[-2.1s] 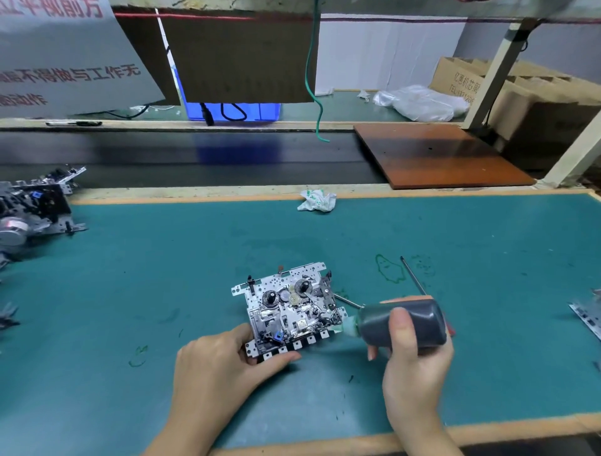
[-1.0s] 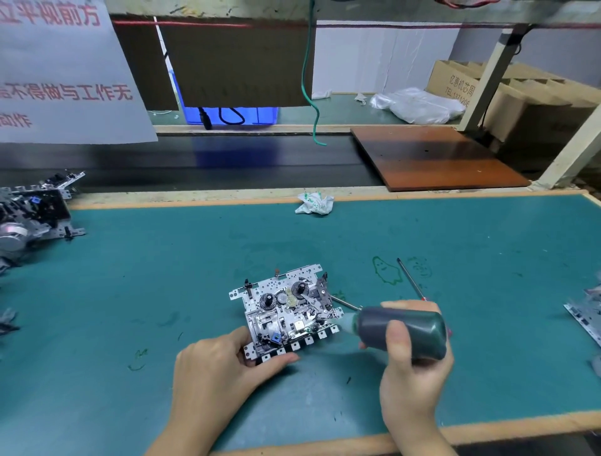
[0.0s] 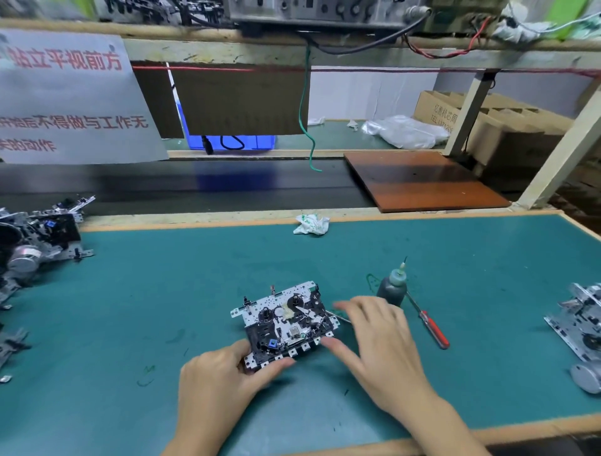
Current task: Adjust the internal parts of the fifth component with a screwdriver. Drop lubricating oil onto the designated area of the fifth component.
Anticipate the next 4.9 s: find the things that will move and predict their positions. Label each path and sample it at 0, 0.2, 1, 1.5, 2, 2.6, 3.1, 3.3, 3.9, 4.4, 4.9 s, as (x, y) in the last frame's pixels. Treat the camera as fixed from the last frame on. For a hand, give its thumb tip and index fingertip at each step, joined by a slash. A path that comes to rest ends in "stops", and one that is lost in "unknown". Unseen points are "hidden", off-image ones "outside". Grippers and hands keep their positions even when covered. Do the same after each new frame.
metal cassette deck mechanism: (286, 325) (289, 331) (306, 349) (306, 348) (308, 347) (309, 349) (311, 348) (310, 348) (307, 343) (304, 320) (304, 322)
left hand: (289, 364)/(260, 383) (281, 354)/(237, 388) (311, 332)/(321, 318) (306, 329)/(319, 312) (308, 329)/(320, 310) (311, 331)/(320, 326) (307, 331)/(322, 311) (306, 334)/(321, 315) (316, 313)/(325, 313) (294, 262)/(312, 278) (295, 276)/(312, 273)
right hand: (319, 333)/(331, 310) (322, 337)/(330, 331) (315, 360)/(314, 332) (311, 358)/(311, 331) (333, 366)/(347, 359) (335, 366)/(343, 351) (319, 357)/(314, 326) (318, 360)/(314, 330) (335, 350)/(338, 343) (351, 337)/(343, 329) (352, 332)/(344, 330)

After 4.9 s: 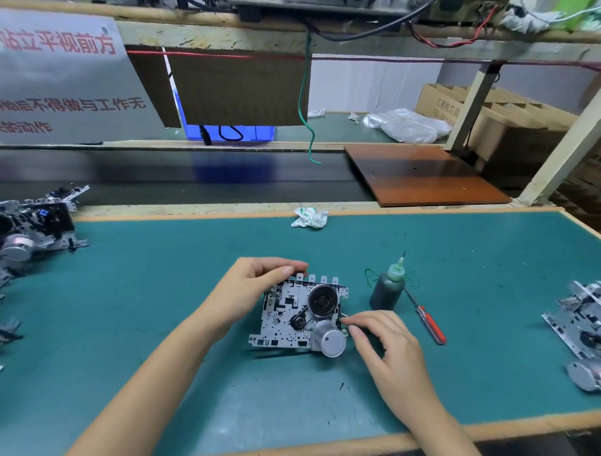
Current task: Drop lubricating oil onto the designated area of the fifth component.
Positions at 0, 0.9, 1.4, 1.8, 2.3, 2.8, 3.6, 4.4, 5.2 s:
metal cassette deck mechanism: (300, 316) (349, 340) (530, 341) (544, 346) (549, 335) stops
metal cassette deck mechanism: hidden hidden hidden hidden hidden outside (202, 284) (312, 344) (312, 343)
left hand: (292, 269)/(309, 266) (360, 318)/(349, 316) (585, 298)/(575, 288) (567, 335)/(592, 292) (307, 330)/(304, 327) outside (179, 314)/(177, 284) (307, 410)/(289, 288) (311, 408)/(293, 289)
right hand: (348, 326)/(340, 324) (382, 329)/(410, 338) (581, 331)/outside (600, 321)/outside (310, 349)/(325, 343) outside (249, 260)/(234, 249) (356, 324)/(351, 329) (354, 316)/(351, 318)

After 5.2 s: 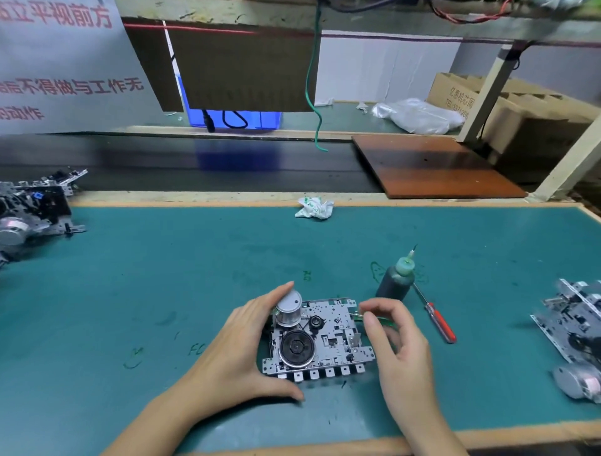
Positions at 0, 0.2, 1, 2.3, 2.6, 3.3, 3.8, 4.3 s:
metal cassette deck mechanism: (315, 338) (315, 338) (303, 299) (286, 306) stops
green-handled screwdriver: (362, 317) (362, 317) hidden (346, 327) (353, 329) (370, 343) (386, 347) (387, 346)
left hand: (311, 407)/(295, 281) (308, 411)/(296, 285) (248, 276)/(320, 296) (264, 259)/(315, 288) (264, 258)/(315, 288) (265, 257)/(317, 289) (269, 257)/(315, 288) (271, 258)/(316, 289)
right hand: (360, 311)/(357, 312) (337, 340)/(345, 283) (311, 354)/(267, 316) (311, 310)/(329, 341) (312, 310)/(329, 340) (313, 305)/(337, 343) (310, 308)/(341, 355) (308, 311)/(359, 354)

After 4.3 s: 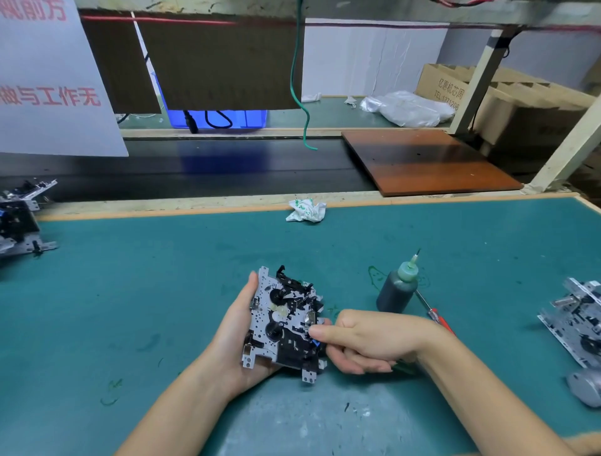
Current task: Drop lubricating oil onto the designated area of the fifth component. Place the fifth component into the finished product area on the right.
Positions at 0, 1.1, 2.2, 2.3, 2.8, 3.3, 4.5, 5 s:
metal cassette deck mechanism: (285, 323) (285, 324) (285, 327) (287, 320) (276, 306) (285, 335) (308, 345) (308, 344)
green-handled screwdriver: (393, 365) (391, 375) (393, 374) (397, 376) (376, 339) hidden (372, 322) (372, 322)
left hand: (261, 270)/(311, 302) (254, 274)/(314, 304) (260, 275)/(312, 305) (247, 268)/(309, 298) (221, 260)/(298, 282) (270, 275)/(327, 311) (308, 398)/(252, 403) (300, 396)/(244, 401)
right hand: (304, 327)/(362, 375) (312, 322)/(343, 372) (308, 324)/(353, 374) (316, 308)/(351, 363) (339, 276)/(333, 312) (338, 319)/(311, 283) (331, 377)/(361, 362) (334, 374)/(363, 359)

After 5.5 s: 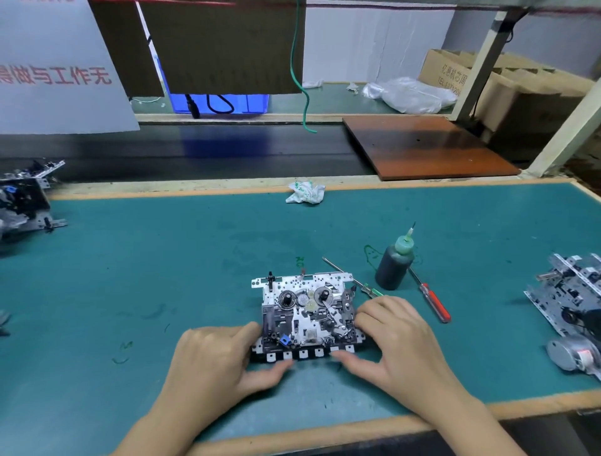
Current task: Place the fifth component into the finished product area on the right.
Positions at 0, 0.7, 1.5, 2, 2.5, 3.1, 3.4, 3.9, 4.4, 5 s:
metal cassette deck mechanism: (307, 316) (307, 318) (305, 319) (307, 319) (305, 314) (315, 260) (314, 259) (309, 251) stops
dark oil bottle with green nozzle: (394, 263) (394, 263) (394, 263) (394, 263) (394, 263) (396, 261) (382, 218) (392, 214) (386, 230) (379, 236)
left hand: (288, 355)/(239, 361) (302, 371)/(247, 362) (298, 364)/(244, 370) (307, 378)/(244, 367) (295, 349)/(246, 363) (311, 299)/(262, 292) (305, 284)/(257, 291) (303, 266)/(253, 283) stops
right hand: (332, 343)/(360, 336) (325, 354)/(363, 343) (321, 359)/(361, 343) (324, 356)/(361, 335) (326, 343)/(359, 334) (373, 257)/(400, 240) (382, 197)/(376, 194) (384, 208)/(378, 202) (374, 218)/(368, 233) (364, 220)/(366, 241)

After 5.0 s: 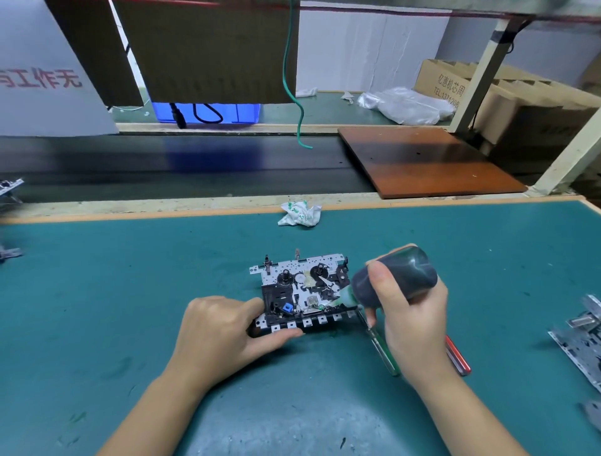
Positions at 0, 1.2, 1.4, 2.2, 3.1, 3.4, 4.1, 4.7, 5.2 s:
metal cassette deck mechanism: (302, 293) (283, 286) (234, 295) (319, 315) (304, 322) (303, 326) (389, 320) outside outside
dark oil bottle with green nozzle: (390, 279) (383, 259) stops
left hand: (299, 316)/(238, 331) (262, 320)/(221, 320) (218, 316)/(162, 306) (310, 390)/(306, 266) (291, 383)/(292, 262) (298, 351)/(292, 281) (376, 388)/(348, 331) outside outside
right hand: (373, 263)/(373, 282) (402, 237)/(420, 230) (402, 247)/(396, 250) (356, 263)/(348, 281) (344, 272)/(342, 283) (367, 272)/(382, 309) (441, 285)/(449, 334) outside outside

